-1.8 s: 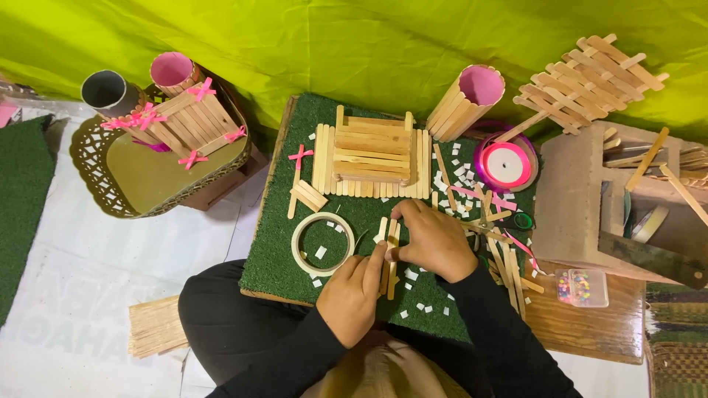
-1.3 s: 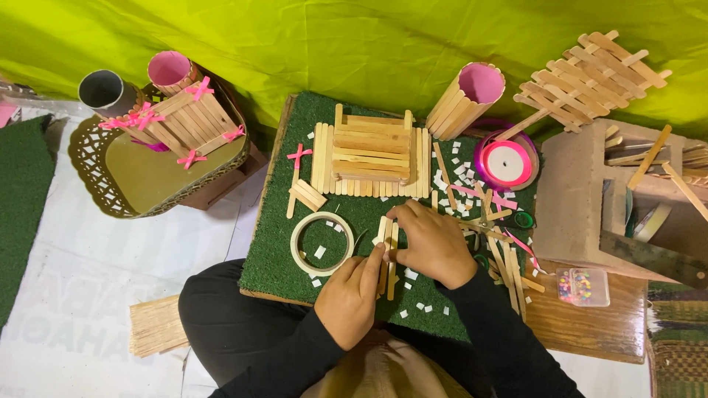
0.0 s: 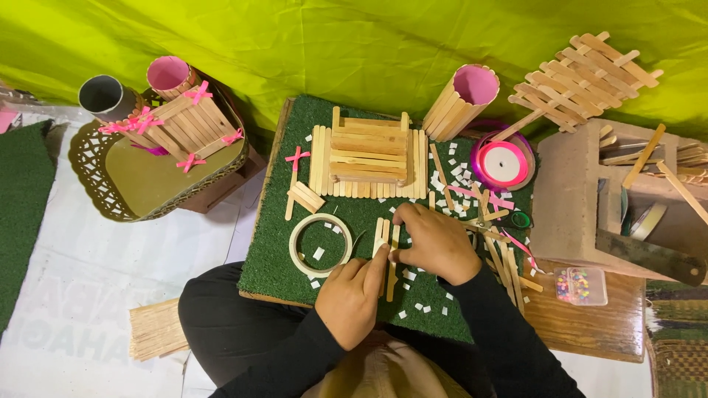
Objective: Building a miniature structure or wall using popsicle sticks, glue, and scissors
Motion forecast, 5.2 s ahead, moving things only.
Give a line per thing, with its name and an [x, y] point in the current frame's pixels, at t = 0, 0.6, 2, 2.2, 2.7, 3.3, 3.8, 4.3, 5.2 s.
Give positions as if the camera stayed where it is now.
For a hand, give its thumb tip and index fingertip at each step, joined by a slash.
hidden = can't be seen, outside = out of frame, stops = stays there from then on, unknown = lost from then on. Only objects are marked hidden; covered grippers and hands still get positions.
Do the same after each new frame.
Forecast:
right hand: [396, 256]/[401, 222] [400, 243]/[398, 228] [410, 250]/[412, 247] [404, 261]/[409, 264] [398, 260]/[407, 260] [398, 249]/[396, 219] [386, 301]/[383, 297] [399, 292]/[399, 289] [393, 290]/[393, 267]

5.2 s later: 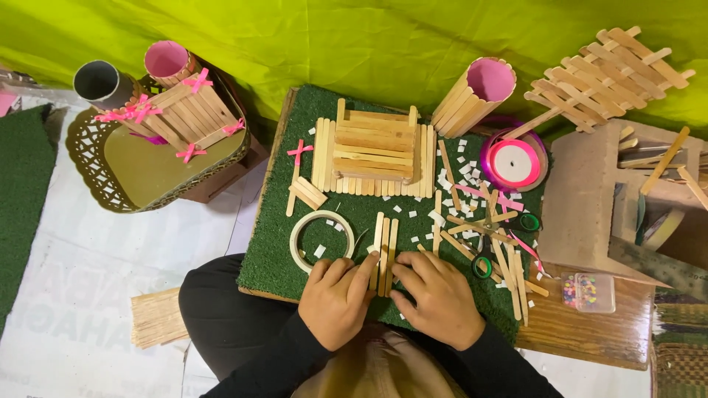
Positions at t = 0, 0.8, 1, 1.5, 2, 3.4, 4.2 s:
short strip of white tape: [373, 249] [375, 243] [375, 241] [377, 239] [375, 240] [399, 259] hidden
left hand: [367, 287]/[374, 250] [370, 281]/[378, 242] [371, 278]/[378, 239] [371, 276]/[378, 238] [372, 282]/[377, 241] [372, 291]/[389, 255] [386, 264]/[386, 237]
right hand: [395, 290]/[395, 267] [393, 287]/[390, 256] [394, 284]/[390, 251] [404, 244]/[406, 223] [408, 203]/[409, 202] [410, 265]/[411, 269] [406, 217]/[397, 179]

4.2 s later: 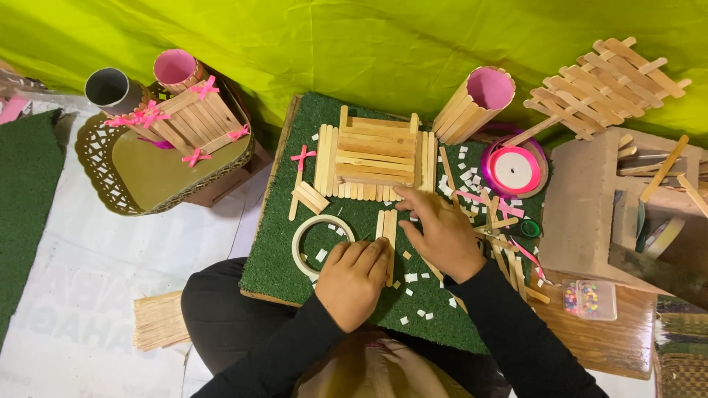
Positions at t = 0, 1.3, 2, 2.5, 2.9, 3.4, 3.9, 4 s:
short strip of white tape: hidden hidden [393, 210] [394, 212] [405, 224] [397, 222] [395, 219] [391, 213]
left hand: [387, 269]/[388, 242] [384, 268]/[388, 244] [379, 213]/[377, 196] [380, 213]/[371, 194] [387, 225]/[390, 244] [378, 223]/[359, 216] [378, 219]/[359, 209] [374, 215]/[354, 206]
right hand: [408, 222]/[399, 184] [406, 227]/[397, 185] [408, 214]/[402, 215] [406, 217]/[402, 214] [402, 225]/[407, 218] [413, 229]/[412, 223] [409, 226]/[408, 220] [411, 224]/[414, 213]

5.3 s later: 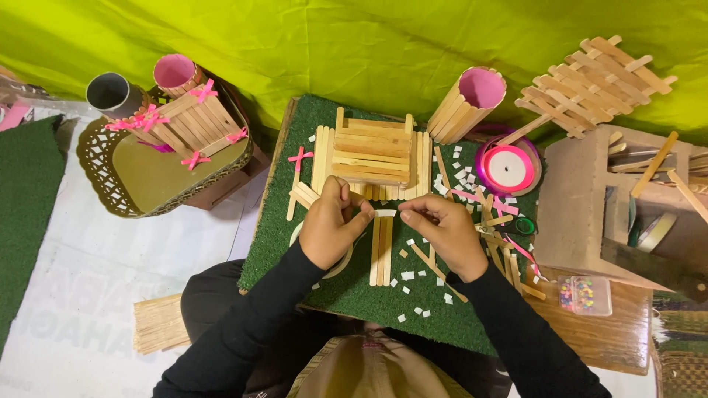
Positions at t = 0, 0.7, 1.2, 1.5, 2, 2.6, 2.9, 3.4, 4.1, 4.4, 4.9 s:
left hand: [366, 215]/[347, 204] [373, 213]/[355, 199] [372, 213]/[354, 200] [369, 214]/[354, 198] [367, 218]/[357, 202] [365, 217]/[356, 202] [365, 218]/[356, 203] [364, 216]/[357, 204] [365, 216]/[358, 204] [364, 216]/[359, 201] [374, 217]/[372, 214]
right hand: [404, 215]/[400, 209] [397, 215]/[400, 208] [401, 214]/[399, 216] [400, 216]/[399, 219] [400, 220]/[398, 224] [397, 223]/[397, 227] [397, 223]/[398, 226] [398, 224]/[398, 227] [395, 223]/[398, 226] [394, 225]/[399, 226] [405, 231]/[395, 232]

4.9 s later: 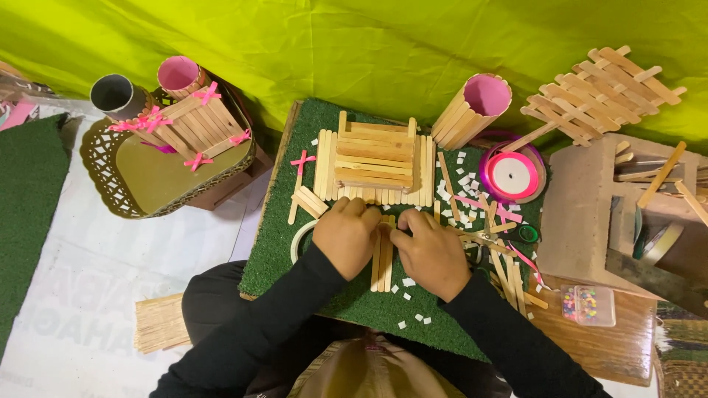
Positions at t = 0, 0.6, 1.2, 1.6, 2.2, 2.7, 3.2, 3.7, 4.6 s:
roll of white tape: [306, 242] [306, 242] [306, 242] [306, 242] [306, 242] [316, 252] [316, 242] [312, 246] [302, 268]
left hand: [374, 223]/[373, 220] [376, 225]/[370, 226] [371, 227]/[370, 224] [381, 291]/[380, 281] [333, 269]/[329, 268] [347, 263]/[349, 238] [329, 262]/[335, 244] [313, 247]/[324, 229] [303, 251]/[308, 227]
right hand: [405, 237]/[395, 238] [414, 234]/[395, 230] [403, 244]/[408, 244] [395, 269]/[406, 273] [504, 265]/[502, 255] [466, 265]/[469, 253] [482, 274]/[486, 265] [482, 282]/[491, 253] [485, 271]/[491, 245]

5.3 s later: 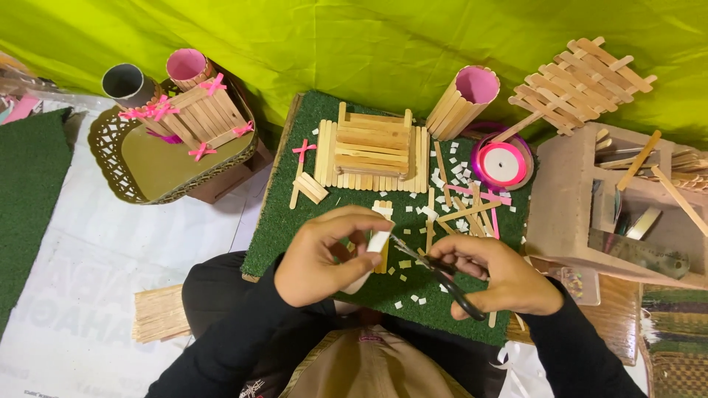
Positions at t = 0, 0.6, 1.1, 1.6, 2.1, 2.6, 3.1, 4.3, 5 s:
roll of white tape: [362, 261] [367, 268] [361, 268] [367, 268] [371, 269] [370, 270] [370, 269] [327, 222] [343, 253]
green-handled scissors: [434, 270] [431, 272] [445, 270] [427, 272] [427, 269] [427, 270] [427, 271] [412, 276] hidden
left hand: [375, 255]/[387, 226] [382, 263]/[395, 232] [370, 267]/[382, 232] [385, 270]/[401, 236] [396, 263]/[407, 234] [394, 260]/[406, 233] [393, 261]/[407, 232] [345, 246]/[379, 210] [341, 279]/[352, 213]
right hand: [450, 316]/[430, 263] [446, 318]/[431, 271] [470, 321]/[445, 264] [454, 318]/[431, 265] [442, 315]/[433, 270] [442, 317]/[434, 270] [440, 317]/[433, 272] [431, 326]/[421, 265] [427, 227]/[422, 220]

